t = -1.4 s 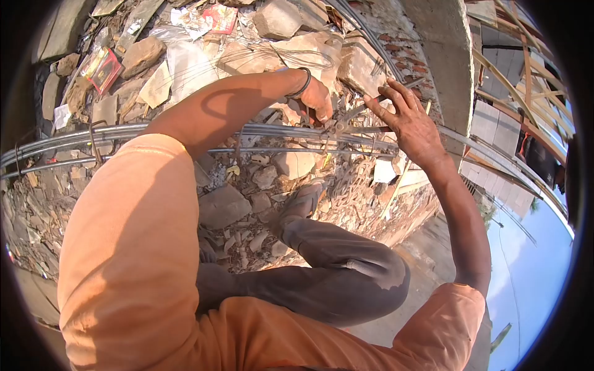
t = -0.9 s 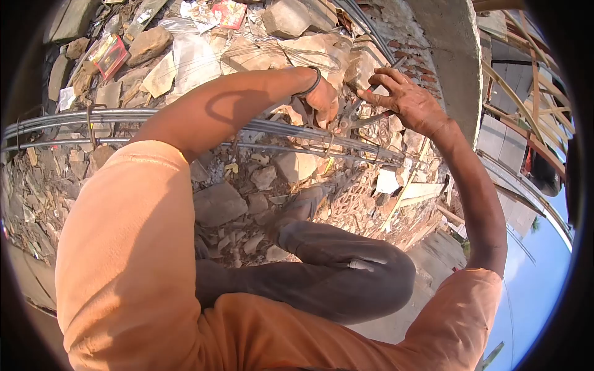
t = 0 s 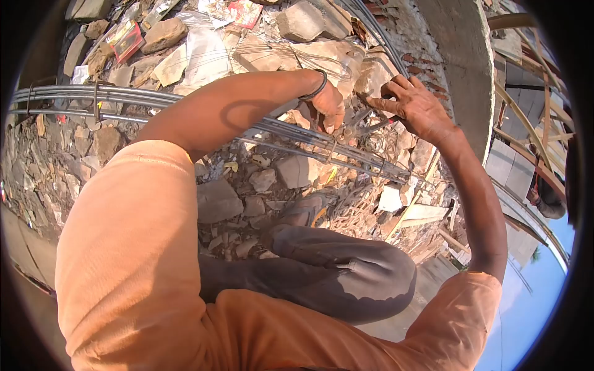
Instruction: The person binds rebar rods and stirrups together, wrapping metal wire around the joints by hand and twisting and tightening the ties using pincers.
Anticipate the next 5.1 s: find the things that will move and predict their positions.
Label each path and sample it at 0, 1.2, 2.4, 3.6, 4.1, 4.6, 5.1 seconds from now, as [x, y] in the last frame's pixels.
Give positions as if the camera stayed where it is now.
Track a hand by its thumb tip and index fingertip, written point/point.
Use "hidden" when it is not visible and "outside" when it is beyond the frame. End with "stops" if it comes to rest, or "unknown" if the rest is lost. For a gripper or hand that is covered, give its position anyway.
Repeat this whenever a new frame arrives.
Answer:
black pincers with red bands: [368, 118] [374, 164] [352, 188] [394, 131] [396, 127] [379, 143] [388, 118]
thin metal tie wire: [336, 135] [337, 139] [335, 142] hidden hidden [322, 136] hidden
left hand: [323, 127]/[331, 131] [327, 129]/[337, 132] [314, 129]/[312, 135] [386, 151]/[379, 136] [393, 141]/[380, 139] [312, 142]/[304, 135] [378, 141]/[377, 108]
right hand: [398, 109]/[373, 99] [391, 186]/[390, 158] [355, 182]/[350, 194] [431, 110]/[421, 107] [443, 115]/[426, 92] [428, 152]/[419, 145] [426, 88]/[419, 95]

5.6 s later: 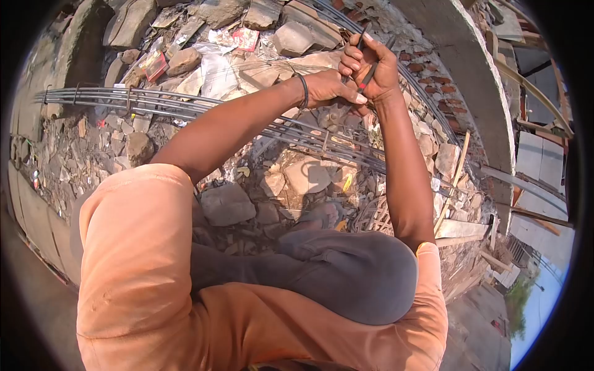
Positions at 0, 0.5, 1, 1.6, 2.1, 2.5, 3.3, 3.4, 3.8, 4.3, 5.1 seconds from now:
black pincers with red bands: [356, 82] [369, 93] [374, 95] [371, 86] [378, 87] [387, 100] [368, 92] [371, 88] [385, 96] [420, 108] [427, 219]
left hand: [366, 103]/[365, 102] [367, 108]/[367, 112] [370, 122]/[366, 97] [371, 93]/[371, 95] [369, 116]/[365, 84] [384, 116]/[386, 116] [380, 107]/[370, 87] [375, 98]/[367, 81] [391, 103]/[377, 99] [402, 104]/[397, 79] [404, 129]/[403, 131]
right hand: [370, 37]/[355, 40] [406, 60]/[385, 49] [396, 63]/[387, 64] [408, 55]/[373, 40] [404, 58]/[393, 61] [436, 78]/[410, 56] [400, 45]/[390, 45] [407, 42]/[399, 42] [423, 61]/[409, 52] [453, 83]/[450, 85] [447, 247]/[449, 228]

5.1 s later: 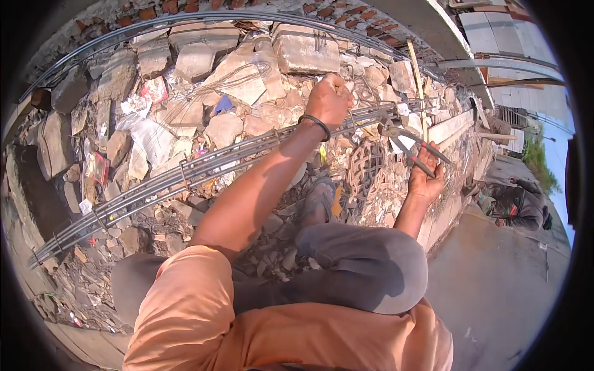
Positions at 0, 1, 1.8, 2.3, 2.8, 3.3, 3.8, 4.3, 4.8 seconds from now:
thin metal tie wire: hidden [386, 108] [218, 85] [227, 120] [166, 100] [212, 99] [187, 117] [185, 145] [184, 160]
left hand: [343, 87]/[344, 88] [383, 106]/[377, 114] [220, 80]/[222, 85] [194, 193]/[170, 165] [165, 111]/[165, 118] [196, 199]/[185, 161] [168, 138]/[169, 136] [183, 185]/[181, 163] [188, 184]/[186, 178]
right hand: [443, 165]/[436, 146] [411, 103]/[398, 97] [213, 69]/[206, 60] [229, 117]/[234, 119] [173, 97]/[173, 90] [225, 90]/[227, 93] [214, 114]/[219, 117] [201, 139]/[199, 145] [186, 152]/[186, 156]

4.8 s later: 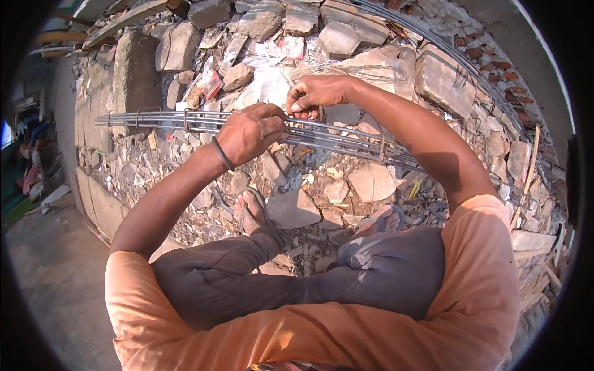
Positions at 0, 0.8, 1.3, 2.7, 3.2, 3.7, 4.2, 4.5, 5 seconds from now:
thin metal tie wire: [289, 115] [280, 101] [280, 103] [279, 109] [281, 107] [279, 103] [281, 103] [281, 105] [279, 108]
left hand: [281, 135]/[281, 129] [277, 98]/[268, 102] [279, 102]/[275, 98] [272, 118]/[276, 111] [275, 120]/[278, 114] [275, 121]/[279, 104] [272, 126]/[283, 101] [267, 129]/[275, 122] [268, 124]/[269, 118]
right hand: [295, 110]/[293, 114] [291, 105]/[289, 103] [294, 108]/[287, 108] [290, 107]/[288, 106] [288, 104]/[287, 103] [287, 104]/[286, 104] [285, 104]/[286, 102] [289, 104]/[289, 101] [286, 106]/[295, 107]

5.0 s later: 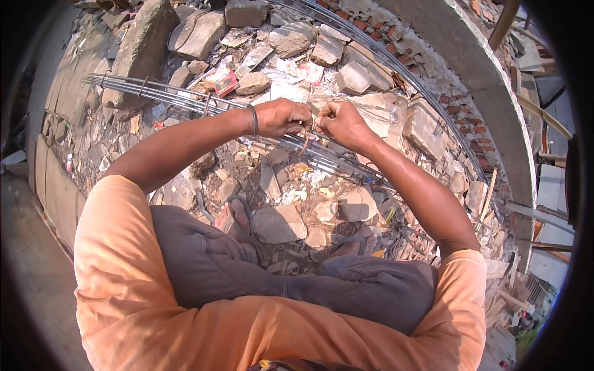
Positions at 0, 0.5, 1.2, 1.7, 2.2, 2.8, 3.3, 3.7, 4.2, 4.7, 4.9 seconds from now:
black pincers with red bands: hidden hidden hidden hidden hidden hidden [434, 246] [367, 132] [333, 103] [330, 106] [333, 109]
thin metal tie wire: [313, 122] [313, 125] [312, 121] [317, 127] [310, 129] [301, 131] [309, 133] [314, 131] stops
left hand: [303, 132]/[304, 127] [307, 128]/[308, 127] [312, 139]/[306, 133] [313, 135]/[307, 132] [310, 133]/[305, 130] [295, 131]/[303, 129] [299, 130]/[308, 128] [293, 131]/[310, 128] stops
right hand: [317, 121]/[323, 124] [327, 136]/[324, 127] [308, 117]/[314, 115] [321, 121]/[329, 127] [471, 208]/[465, 216] [411, 249]/[417, 231] [419, 235]/[417, 228] [410, 144]/[384, 120] [365, 88]/[322, 85] [361, 88]/[322, 85] [365, 93]/[332, 90]

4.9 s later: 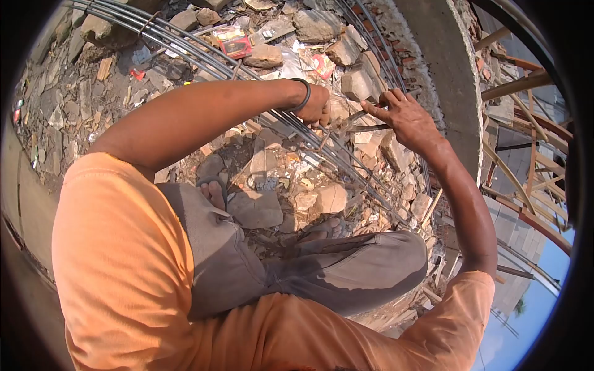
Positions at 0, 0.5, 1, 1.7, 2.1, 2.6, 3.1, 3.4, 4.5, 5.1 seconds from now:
black pincers with red bands: [362, 122] [390, 131] [376, 123] [380, 118] [386, 149] [372, 128] [369, 122] [375, 129] [377, 131] [375, 142]
left hand: [313, 125]/[322, 127] [374, 143]/[368, 128] [377, 144]/[371, 129] [389, 144]/[379, 126] [381, 158]/[376, 143] [349, 120]/[356, 114] [349, 116]/[356, 113] [366, 135]/[371, 119] [384, 150]/[377, 141] [333, 120]/[326, 117]
right hand: [395, 120]/[368, 105] [387, 137]/[392, 131] [397, 124]/[399, 118] [414, 122]/[405, 104] [400, 166]/[396, 161] [405, 134]/[384, 119] [403, 116]/[380, 108] [397, 140]/[397, 131] [405, 131]/[401, 115] [397, 157]/[397, 153]

